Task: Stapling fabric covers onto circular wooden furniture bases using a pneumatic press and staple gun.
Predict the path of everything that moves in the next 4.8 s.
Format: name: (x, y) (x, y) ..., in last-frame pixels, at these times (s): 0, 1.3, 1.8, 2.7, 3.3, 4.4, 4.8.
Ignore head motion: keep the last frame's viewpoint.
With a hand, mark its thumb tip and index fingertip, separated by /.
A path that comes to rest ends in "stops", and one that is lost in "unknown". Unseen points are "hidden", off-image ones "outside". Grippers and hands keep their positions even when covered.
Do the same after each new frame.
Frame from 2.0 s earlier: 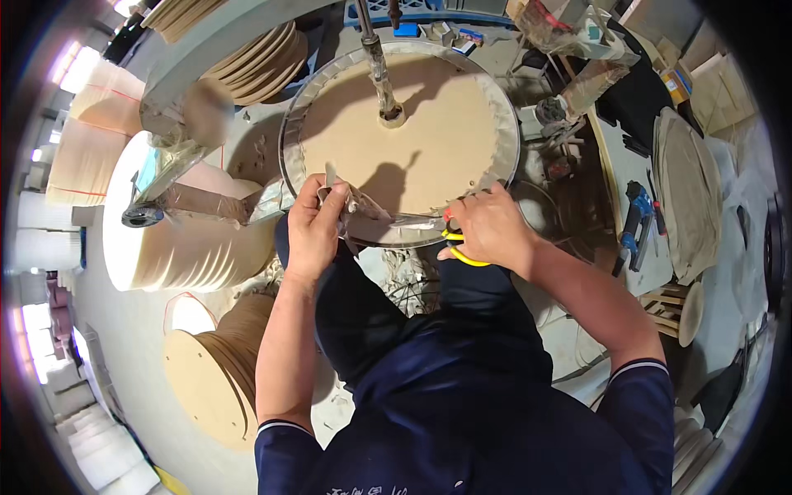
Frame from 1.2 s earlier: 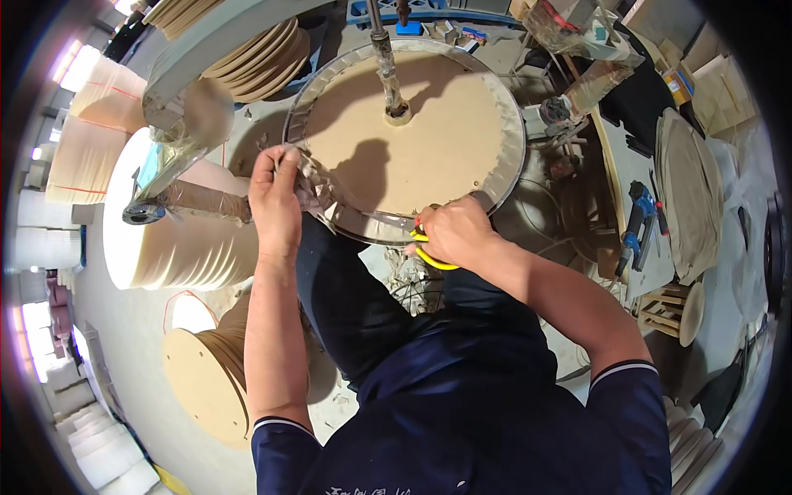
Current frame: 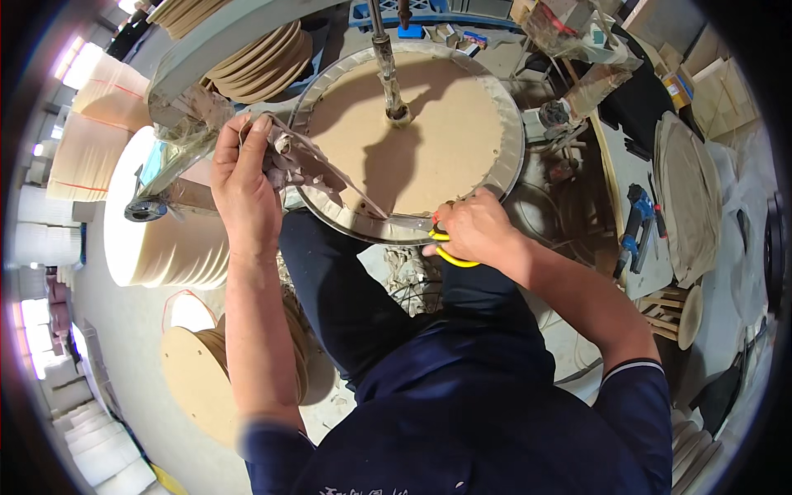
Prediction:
yellow and red scissors: (433, 234) (426, 262) (491, 251) (594, 291) (631, 281) (642, 275) (646, 272)
beige fabric trimming strip: (287, 157) (306, 249) hidden hidden hidden hidden hidden
black round fabric cover: (634, 101) (634, 101) (634, 101) (634, 101) (634, 101) (634, 101) (663, 56)
left hand: (255, 122)/(259, 116) (362, 246)/(354, 228) (229, 290)/(222, 281) (459, 250)/(457, 212) (410, 240)/(395, 202) (396, 199)/(380, 182) (387, 205)/(375, 189)
right hand: (429, 248)/(449, 218) (414, 286)/(443, 257) (476, 270)/(501, 254) (582, 287)/(584, 289) (624, 288)/(628, 293) (632, 140)/(640, 135) (611, 114)/(619, 106)

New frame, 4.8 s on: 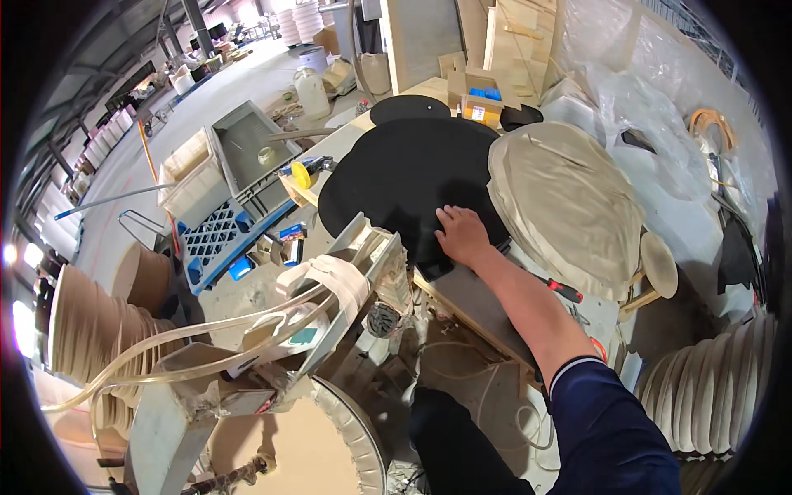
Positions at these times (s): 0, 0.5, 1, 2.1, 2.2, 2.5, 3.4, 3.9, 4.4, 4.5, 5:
black round fabric cover: (415, 183) (440, 158) (541, 364) outside outside outside outside outside outside stops
left hand: outside outside outside outside/(297, 494) outside/(296, 494) outside outside outside outside outside outside
right hand: (441, 230)/(442, 209) (504, 175)/(498, 191) (620, 271)/(609, 252) outside outside outside (385, 422)/(398, 416) (380, 405)/(390, 399) (344, 374)/(356, 371) stops

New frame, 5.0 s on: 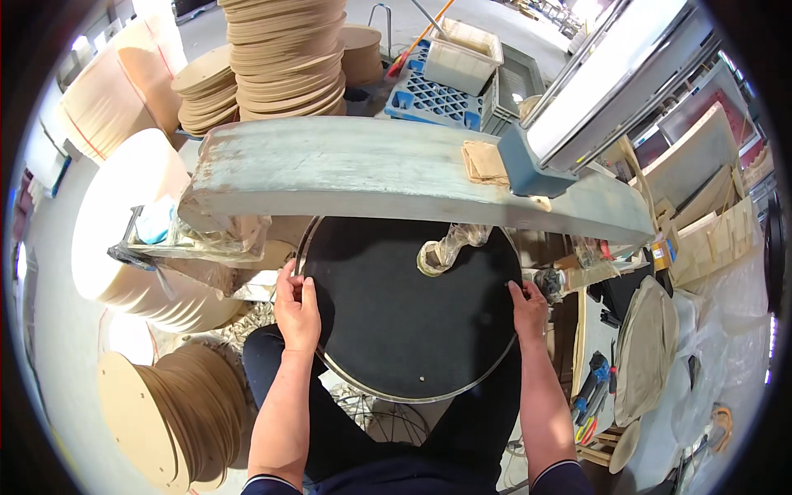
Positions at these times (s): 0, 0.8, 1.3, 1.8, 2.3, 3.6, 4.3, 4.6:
left hand: (311, 282)/(293, 261) (311, 277)/(295, 259) (311, 277)/(295, 259) (310, 271)/(290, 248) (303, 268)/(283, 251) (310, 278)/(295, 259) stops
right hand: (514, 283)/(515, 286) (517, 279)/(516, 281) (513, 281)/(519, 288) (524, 290)/(521, 298) (512, 301)/(514, 311) stops

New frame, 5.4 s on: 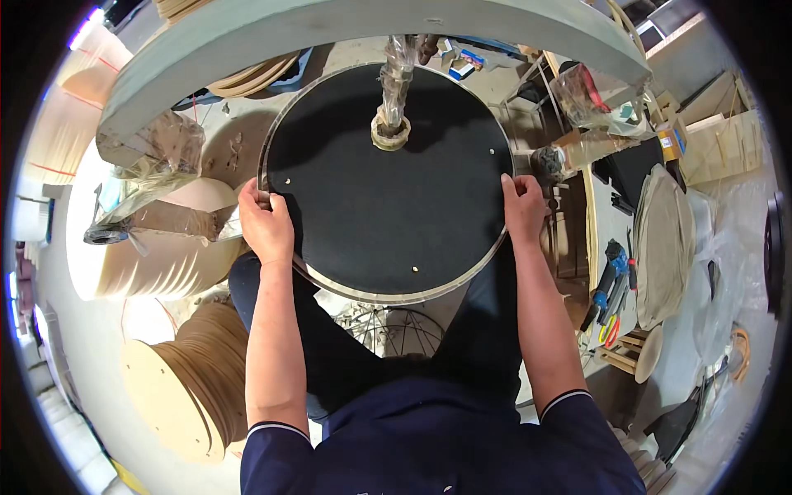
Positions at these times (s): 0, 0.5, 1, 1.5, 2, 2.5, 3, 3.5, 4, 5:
left hand: (273, 196)/(255, 182) (270, 192)/(252, 181) (273, 197)/(256, 185) (274, 196)/(256, 184) (273, 195)/(255, 182) (265, 196)/(248, 184) (265, 192)/(246, 181) (265, 193)/(246, 183) (301, 218)/(289, 197) (386, 300)/(390, 277)

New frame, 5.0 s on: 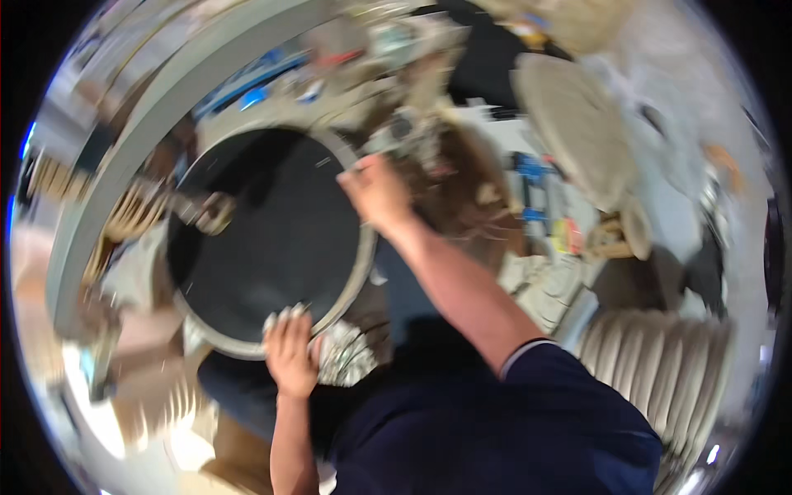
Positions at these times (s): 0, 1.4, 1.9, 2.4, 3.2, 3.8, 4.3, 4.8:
blue pneumatic staple gun: (533, 189) (466, 238) (378, 301) (426, 268) (462, 266) (444, 275) (453, 278) (451, 276)
left hand: (319, 336)/(307, 315) (336, 327)/(343, 293) (350, 321)/(354, 292) (353, 312)/(361, 274) (255, 322)/(242, 300) (307, 327)/(295, 316) (328, 310)/(318, 297) (338, 315)/(324, 296)
right hand: (349, 176)/(368, 166) (469, 251)/(466, 244) (378, 315)/(392, 315) (426, 277)/(423, 274) (462, 268)/(455, 263) (445, 288)/(439, 277) (449, 295)/(444, 284) (445, 297)/(440, 285)

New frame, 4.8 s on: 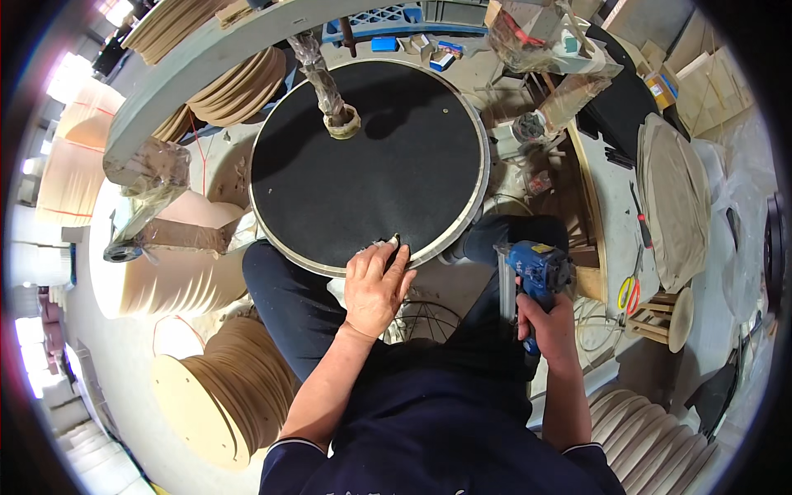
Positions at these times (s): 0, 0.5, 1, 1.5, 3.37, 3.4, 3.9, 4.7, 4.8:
blue pneumatic staple gun: (535, 280) (516, 280) (457, 266) (476, 259) (455, 269) (461, 267) (507, 280) (492, 290) (490, 290)
left hand: (409, 273)/(406, 249) (408, 272)/(410, 251) (412, 272)/(414, 255) (404, 269)/(399, 239) (406, 274)/(411, 258) (407, 273)/(412, 258) (348, 250)/(349, 241) (389, 265)/(391, 252) (387, 269)/(392, 256)
right hand: (519, 298)/(517, 286) (501, 301)/(503, 296) (445, 288)/(456, 291) (462, 282)/(469, 284) (448, 291)/(456, 291) (454, 290)/(458, 289) (494, 300)/(491, 295) (483, 313)/(479, 304) (480, 314)/(482, 312)

